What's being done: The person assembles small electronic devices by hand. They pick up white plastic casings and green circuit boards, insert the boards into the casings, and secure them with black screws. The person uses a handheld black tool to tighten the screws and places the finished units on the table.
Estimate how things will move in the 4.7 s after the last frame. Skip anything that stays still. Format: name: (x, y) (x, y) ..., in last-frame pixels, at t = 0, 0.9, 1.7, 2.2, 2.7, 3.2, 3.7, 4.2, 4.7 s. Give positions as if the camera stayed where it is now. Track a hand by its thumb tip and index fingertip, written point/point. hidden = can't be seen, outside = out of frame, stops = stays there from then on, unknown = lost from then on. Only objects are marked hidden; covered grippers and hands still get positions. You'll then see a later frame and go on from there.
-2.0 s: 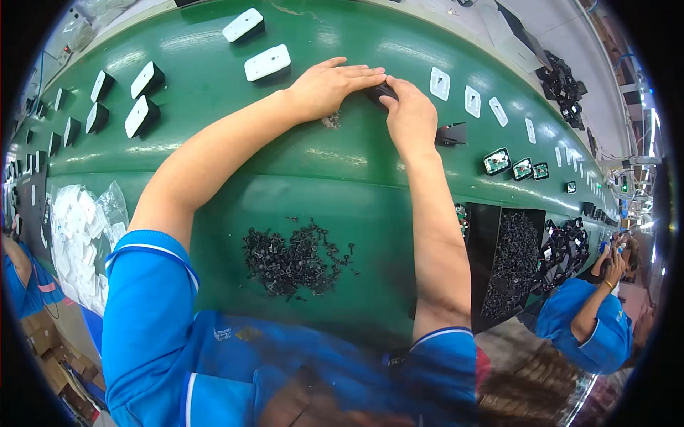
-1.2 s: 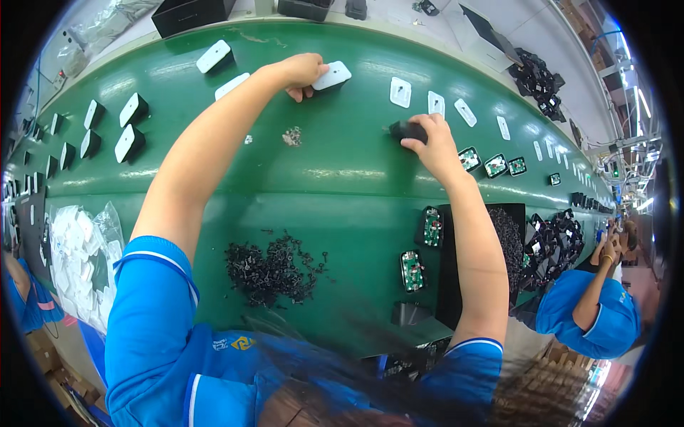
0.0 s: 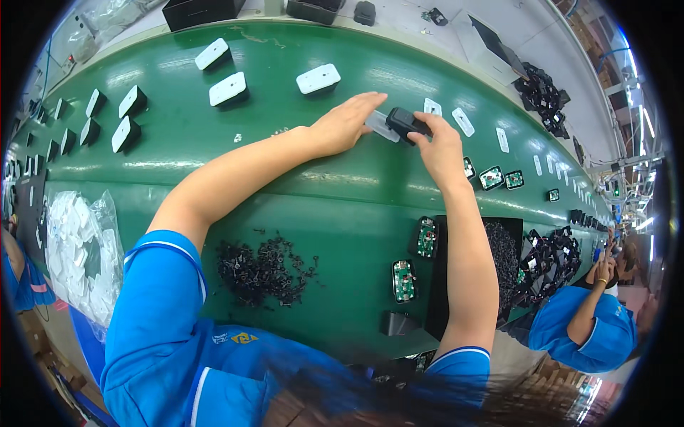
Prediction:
black device housing: (406, 124) (373, 126) (343, 130) (329, 123) (317, 118) stops
white plastic cover: (382, 126) hidden (353, 117) (328, 110) (303, 105) stops
black device housing: (468, 169) (468, 169) (449, 169) (441, 158) (444, 155) (438, 131) (420, 144) (409, 143) (408, 142)
white plastic cover: (432, 108) (432, 108) (432, 108) (432, 108) (430, 109) (421, 145) hidden hidden hidden
left hand: (368, 128)/(387, 100) (343, 123)/(380, 114) (352, 110)/(338, 113) (397, 113)/(381, 92) (415, 117)/(414, 102) (400, 134)/(423, 114) (381, 139)/(416, 130) (373, 141)/(404, 131) (376, 136)/(405, 130)
right hand: (412, 134)/(418, 116) (387, 132)/(385, 113) (455, 189)/(442, 152) (438, 148)/(449, 147) (431, 165)/(450, 140) (441, 144)/(448, 122) (423, 151)/(425, 133) (410, 145)/(407, 139) (409, 147)/(410, 130)

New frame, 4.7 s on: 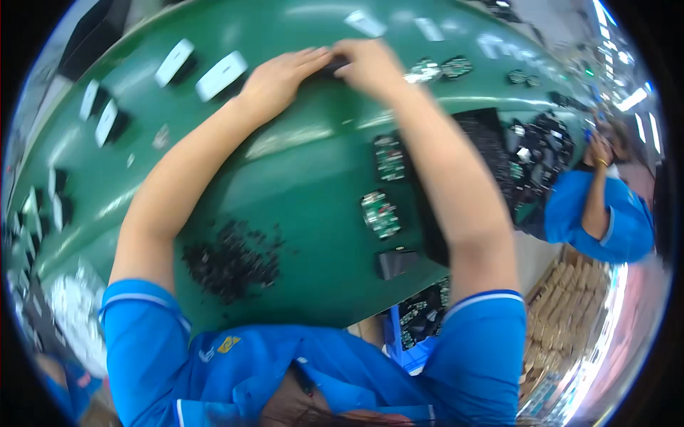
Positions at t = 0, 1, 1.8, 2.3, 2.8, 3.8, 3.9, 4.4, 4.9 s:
black device housing: (333, 66) (324, 69) (316, 53) (284, 55) stops
white plastic cover: hidden hidden (324, 36) (280, 42) stops
white plastic cover: hidden hidden hidden hidden hidden hidden (107, 330) (187, 335) (183, 323)
left hand: (296, 74)/(326, 55) (293, 77)/(313, 54) (323, 34)/(302, 55) (89, 363)/(50, 358) unknown
right hand: (339, 71)/(334, 53) (338, 67)/(328, 49) (411, 11)/(404, 11) (462, 66)/(426, 42) (217, 209)/(209, 197) (223, 214)/(223, 212) (198, 245)/(197, 239) (188, 326)/(187, 322) (192, 325)/(195, 318)

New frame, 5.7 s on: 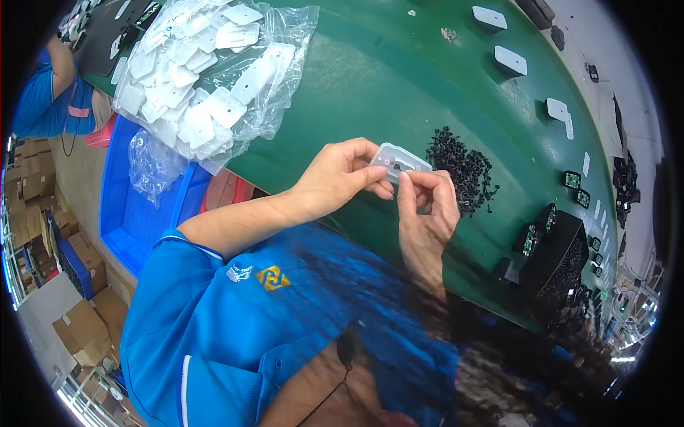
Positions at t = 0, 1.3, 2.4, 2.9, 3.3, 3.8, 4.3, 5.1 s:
white plastic cover: (400, 164) (382, 168) (377, 167) (377, 156) (384, 155) (385, 164) (386, 180) (384, 174)
small black pin: (397, 167) (376, 167) (370, 164) (375, 155) (378, 161) (382, 168) (379, 181) (379, 170)
left hand: (382, 170)/(387, 163) (363, 167)/(373, 166) (356, 157)/(368, 153) (362, 156)/(361, 154) (368, 162)/(366, 156) (369, 169)/(365, 164) (370, 181)/(366, 178) (369, 165)/(374, 167)
right hand: (401, 180)/(410, 183) (380, 173)/(393, 176) (380, 171)/(387, 174) (388, 174)/(399, 172) (379, 172)/(388, 164) (384, 171)/(414, 151) (381, 183)/(390, 178) (381, 175)/(387, 168)

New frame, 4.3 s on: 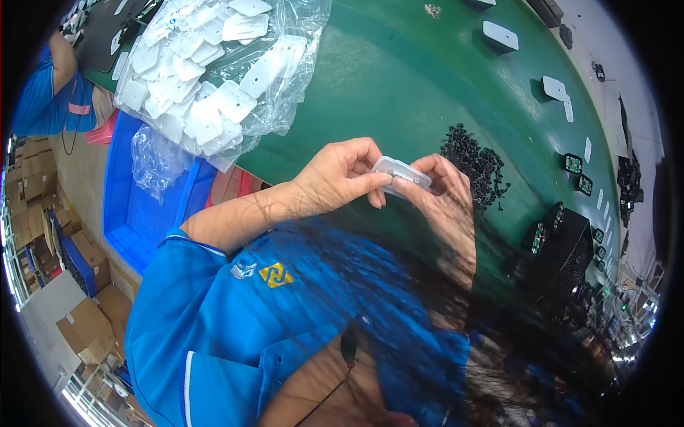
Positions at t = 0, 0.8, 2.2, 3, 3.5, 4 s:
white plastic cover: (401, 176) (399, 171) (413, 106) (420, 108) stops
small black pin: (394, 177) (395, 166) (415, 98) (422, 101) stops
white plastic cover: hidden hidden hidden hidden (366, 118) (420, 154)
pile of small black pins: (477, 167) (477, 167) (514, 185) (501, 195) stops
left hand: (386, 178)/(381, 174) (386, 162)/(390, 163) (417, 77)/(420, 74) (261, 81)/(254, 74) (346, 110)/(369, 94) (411, 158)/(432, 153)
right hand: (396, 180)/(405, 175) (397, 173)/(402, 165) (483, 152)/(498, 134) (514, 165)/(517, 159) (503, 136)/(508, 132) (507, 153)/(507, 141)

